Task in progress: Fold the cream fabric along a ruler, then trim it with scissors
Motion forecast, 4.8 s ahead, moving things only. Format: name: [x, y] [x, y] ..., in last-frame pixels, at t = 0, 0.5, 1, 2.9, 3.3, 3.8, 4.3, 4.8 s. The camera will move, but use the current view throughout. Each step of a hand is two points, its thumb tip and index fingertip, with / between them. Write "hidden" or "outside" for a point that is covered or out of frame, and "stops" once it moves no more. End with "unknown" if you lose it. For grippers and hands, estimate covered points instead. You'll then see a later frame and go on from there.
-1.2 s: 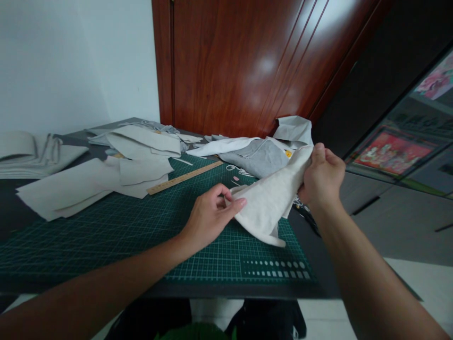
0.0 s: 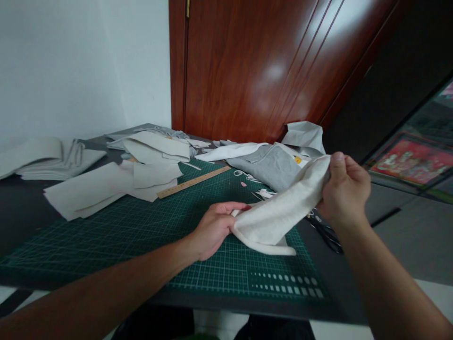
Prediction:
cream fabric piece: [280, 212] [289, 222] [286, 221] [285, 237] [283, 244] [286, 243] [286, 245] [286, 247]
left hand: [244, 227]/[252, 209] [241, 209]/[244, 203] [242, 218]/[247, 199] [253, 230]/[270, 194] [257, 226]/[269, 184] [266, 215]/[250, 199] [257, 204]/[254, 206] [260, 206]/[254, 209]
right hand: [333, 150]/[329, 170] [352, 174]/[350, 191] unknown

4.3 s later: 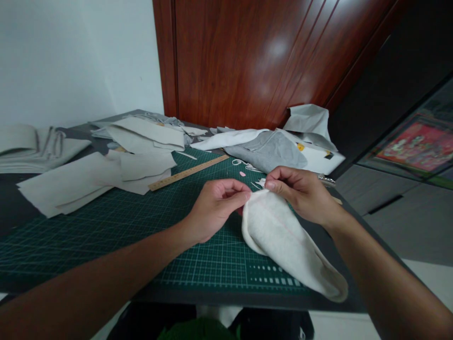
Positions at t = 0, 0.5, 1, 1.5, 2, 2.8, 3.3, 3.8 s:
cream fabric piece: [288, 242] [288, 245] [289, 248] [293, 256] [295, 261] [248, 181] [244, 186] [246, 187]
black scissors: [337, 236] [337, 236] [337, 236] [337, 236] [337, 236] [320, 216] [323, 221] [326, 224]
left hand: [256, 196]/[253, 199] [259, 199]/[253, 202] [256, 217]/[250, 173] [262, 247]/[267, 196] [263, 258]/[288, 247] [252, 183]/[251, 157] [257, 201]/[259, 170] [246, 194]/[245, 158]
right hand: [263, 182]/[268, 191] [257, 190]/[263, 199] [242, 182]/[258, 198] [254, 194]/[241, 176] [246, 178]/[246, 173] [322, 227]/[321, 218] [338, 236]/[317, 215] [343, 242]/[327, 228]

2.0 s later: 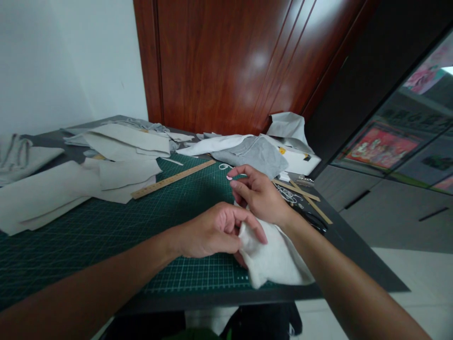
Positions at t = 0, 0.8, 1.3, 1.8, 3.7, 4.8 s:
cream fabric piece: [273, 255] [231, 185] [227, 190] [230, 191] hidden [232, 168]
black scissors: [310, 216] [302, 214] [304, 219] [307, 221] [239, 219] [244, 212]
left hand: [245, 255]/[266, 243] [234, 187]/[233, 162] [239, 203]/[241, 173] [229, 197]/[229, 163] unknown
right hand: [228, 182]/[229, 177] [303, 224]/[302, 216] [317, 231]/[299, 213] [321, 236]/[307, 224] [218, 260]/[225, 233] [222, 247]/[228, 231]

